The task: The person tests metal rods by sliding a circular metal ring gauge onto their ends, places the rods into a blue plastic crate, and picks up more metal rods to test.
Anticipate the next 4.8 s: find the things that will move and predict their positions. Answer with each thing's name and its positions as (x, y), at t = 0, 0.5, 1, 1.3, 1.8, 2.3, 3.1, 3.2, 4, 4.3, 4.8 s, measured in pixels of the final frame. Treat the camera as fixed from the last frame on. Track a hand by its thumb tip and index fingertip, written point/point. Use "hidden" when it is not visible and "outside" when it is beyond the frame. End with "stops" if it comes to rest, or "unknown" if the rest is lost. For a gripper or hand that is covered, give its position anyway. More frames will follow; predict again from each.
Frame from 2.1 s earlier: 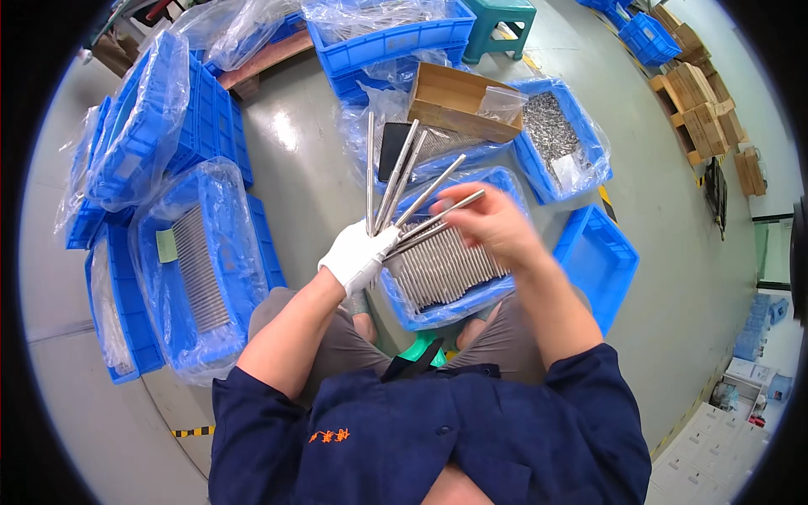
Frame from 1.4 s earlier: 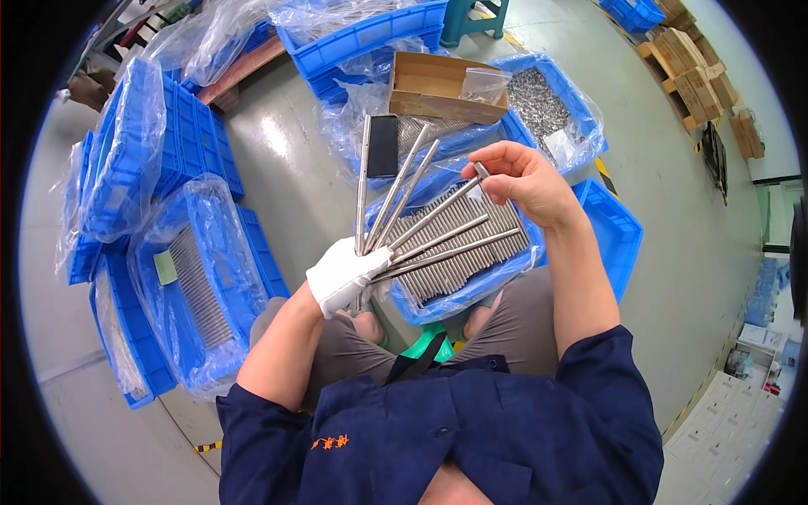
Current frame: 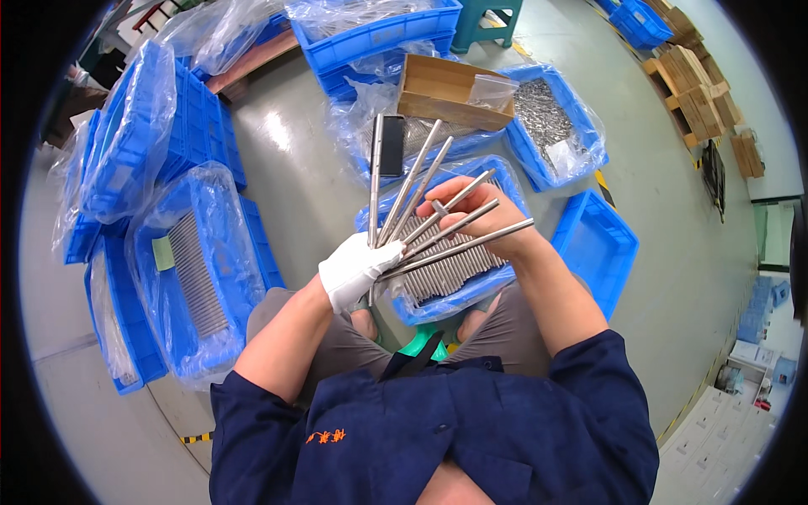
bunch of steel rods: (417, 212) (426, 221) (433, 236) (430, 236) (429, 234) (427, 232) (431, 237) (434, 239) (432, 228) (435, 231) (427, 228)
metal ring gauge: (439, 210) (533, 148) (495, 173) (490, 170) (493, 172) (491, 168) (496, 171) (500, 174) (455, 219) (531, 145) (486, 167)
left hand: (406, 246)/(402, 260) (407, 245)/(401, 274) (417, 268)/(407, 297) (414, 267)/(404, 294) (413, 270)/(401, 294) (411, 267)/(401, 293) (413, 273)/(403, 296) (416, 275)/(404, 295) (421, 267)/(416, 297) (415, 265)/(403, 291) (409, 255)/(401, 259)
right hand: (443, 225)/(431, 198) (522, 157)/(507, 140) (500, 175)/(486, 161) (495, 178)/(483, 161) (492, 179)/(486, 155) (498, 171)/(481, 158) (501, 175)/(483, 162) (505, 180)/(490, 164) (456, 233)/(440, 205) (533, 147)/(516, 136) (490, 168)/(477, 157)

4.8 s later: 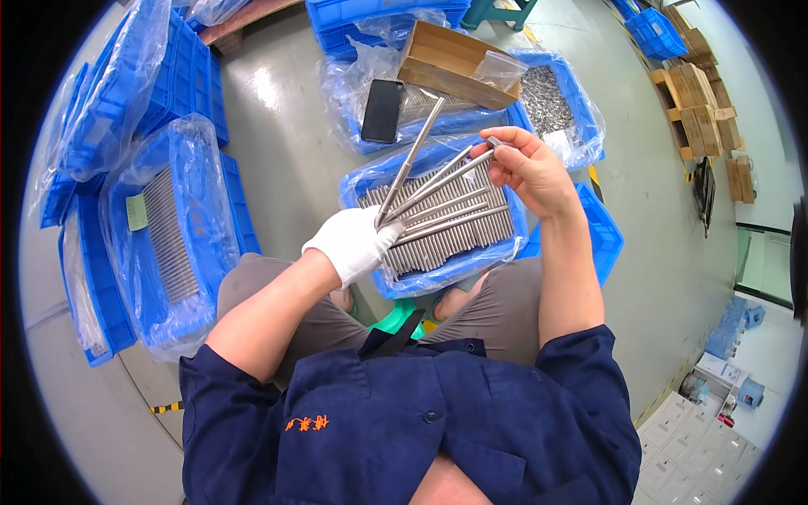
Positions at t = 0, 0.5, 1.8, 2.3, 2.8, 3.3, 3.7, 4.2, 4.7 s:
bunch of steel rods: (422, 199) (422, 185) (422, 183) (418, 177) (457, 253) stops
metal ring gauge: (494, 144) (491, 135) (485, 137) (446, 168) (490, 139) (505, 154) (500, 147) (495, 155) (540, 122)
left hand: (400, 226)/(390, 230) (401, 212)/(392, 213) (392, 209)/(380, 209) (394, 205)/(382, 206) (429, 282)/(409, 302) (425, 293)/(413, 314) (431, 288)/(419, 313) (430, 291)/(417, 313) (435, 286)/(421, 314)
right hand: (499, 145)/(485, 133) (499, 132)/(484, 127) (490, 137)/(478, 128) (459, 152)/(450, 142) (503, 139)/(478, 124) (512, 163)/(490, 142) (507, 154)/(491, 133) (502, 161)/(483, 143) (548, 124)/(530, 110)

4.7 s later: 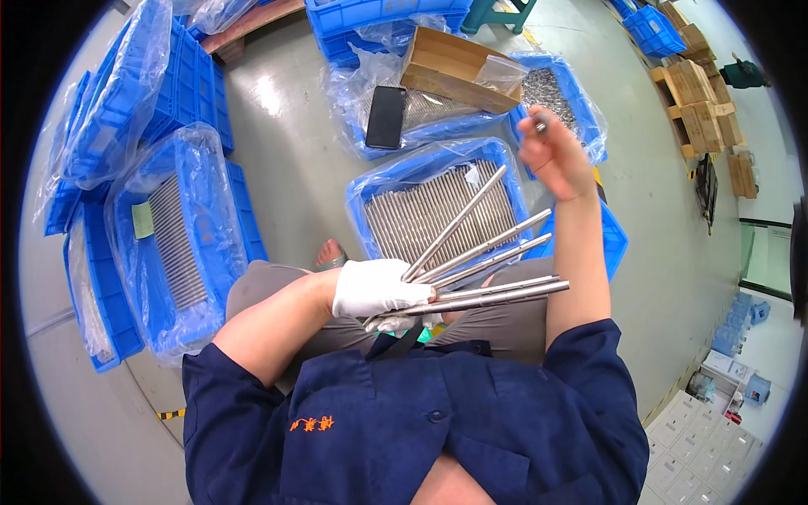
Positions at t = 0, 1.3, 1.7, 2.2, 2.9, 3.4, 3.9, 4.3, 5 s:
bunch of steel rods: (466, 260) (470, 168) (450, 192) (395, 150) (404, 159) (400, 163) (396, 162) (407, 169) (404, 170)
metal ring gauge: (539, 125) hidden hidden hidden (499, 129) (484, 142) (455, 162) (503, 129) (485, 150)
left hand: (441, 291)/(427, 318) (418, 173)/(438, 165) (438, 238)/(464, 265) (398, 193)/(403, 198) (404, 212)/(406, 204) (405, 211)/(409, 202) (401, 205)/(408, 212) (405, 205)/(399, 212) (402, 209)/(393, 211)
right hand: (547, 126)/(529, 113) (440, 178)/(440, 187) (420, 230)/(418, 227) (445, 176)/(432, 155) (500, 129)/(488, 107) (482, 145)/(476, 123) (467, 168)/(453, 133) (510, 133)/(495, 118) (489, 160)/(478, 141)

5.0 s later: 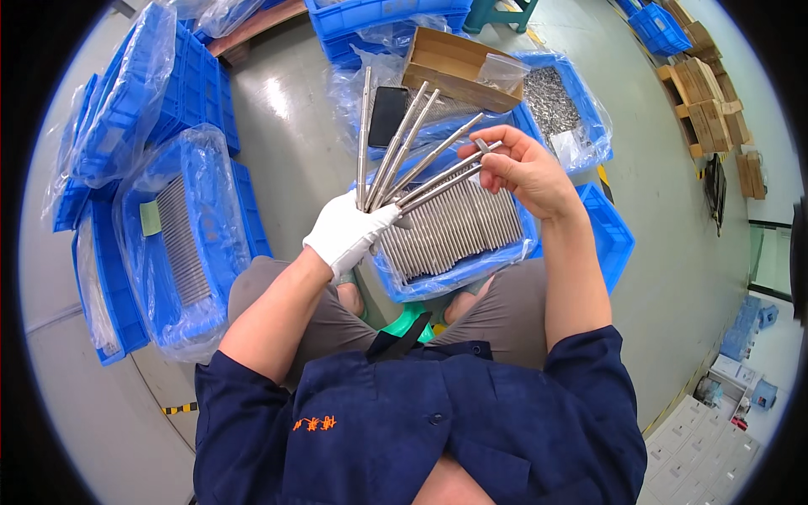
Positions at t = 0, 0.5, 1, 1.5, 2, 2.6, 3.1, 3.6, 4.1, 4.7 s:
bunch of steel rods: (401, 167) (397, 167) (416, 198) (406, 182) (424, 203) (433, 209) (429, 192) (419, 201) (414, 197) (456, 249)
metal ring gauge: (482, 146) (485, 156) (489, 146) (448, 175) (495, 141) (451, 195) (525, 121) (467, 158) (427, 180) (501, 136)
left hand: (399, 205)/(392, 208) (393, 196)/(391, 216) (406, 220)/(397, 237) (392, 201)/(393, 219) (405, 228)/(397, 247) (407, 234)/(396, 253) (406, 221)/(398, 229) (397, 223)/(387, 218) (392, 215)/(380, 212) (432, 272)/(414, 289)
right hand: (486, 157)/(475, 137) (497, 162)/(485, 137) (493, 159)/(480, 136) (459, 192)/(447, 162) (499, 145)/(486, 128) (457, 206)/(450, 182) (521, 127)/(507, 114) (469, 163)/(460, 150) (421, 183)/(419, 174) (505, 146)/(487, 124)

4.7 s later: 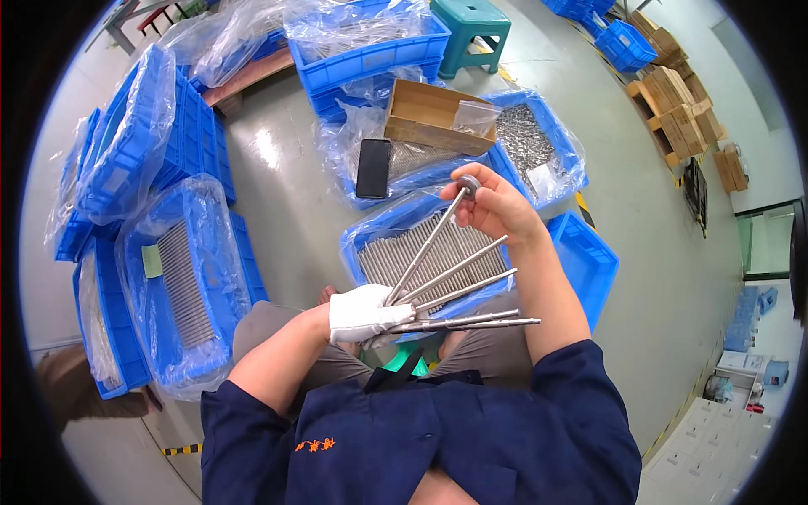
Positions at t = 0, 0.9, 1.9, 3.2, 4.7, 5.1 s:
bunch of steel rods: (438, 290) (444, 306) (433, 341) (373, 339) (222, 334) (222, 337)
metal ring gauge: (468, 184) (455, 224) (461, 211) (516, 167) (522, 192) (525, 190)
left hand: (417, 313)/(403, 329) (421, 328)/(414, 344) (419, 357)/(446, 381) (345, 386)/(387, 387) (198, 349)/(202, 343) (205, 339)/(206, 328)
right hand: (473, 193)/(456, 174) (456, 253)/(438, 225) (473, 225)/(445, 202) (526, 159)/(512, 158) (531, 181)/(524, 184) (530, 181)/(523, 183)

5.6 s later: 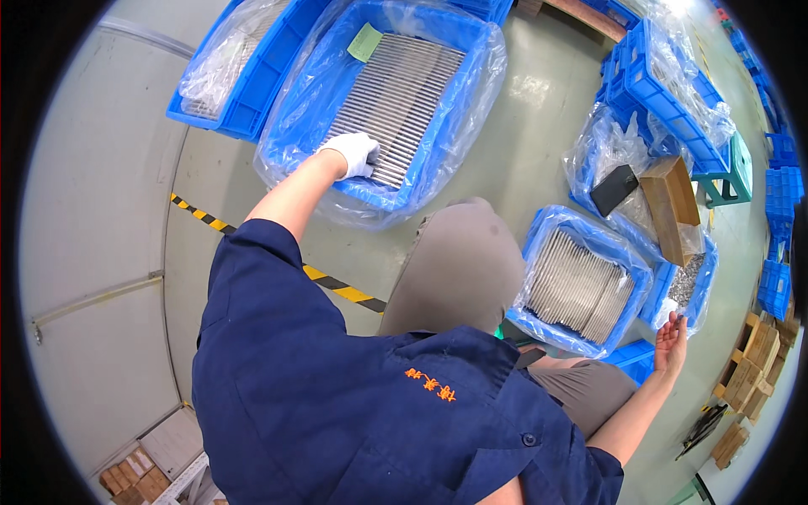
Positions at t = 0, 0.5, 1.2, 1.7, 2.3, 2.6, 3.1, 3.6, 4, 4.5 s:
bunch of steel rods: (367, 167) (364, 173) (364, 173) (357, 174) (352, 170) (352, 169) (356, 168) (329, 161) hidden hidden
metal ring gauge: (675, 319) (673, 316) (674, 316) (672, 311) (674, 312) (673, 312) (675, 308) (666, 330) (656, 351) (639, 382)
left hand: (366, 171)/(370, 159) (369, 176)/(372, 175) (370, 163)/(374, 160) (368, 181)/(373, 177) (326, 135)/(314, 138) (330, 138)/(313, 142) (355, 173)/(354, 165) (347, 128)/(342, 119) (618, 221)/(619, 206) (597, 294)/(604, 299)
right hand: (684, 319)/(678, 313) (682, 315)/(676, 309) (683, 316)/(677, 309) (681, 312)/(677, 304) (683, 314)/(678, 306) (682, 315)/(678, 306) (681, 313)/(678, 304) (621, 393)/(628, 366) outside/(624, 484) (630, 396)/(643, 381)

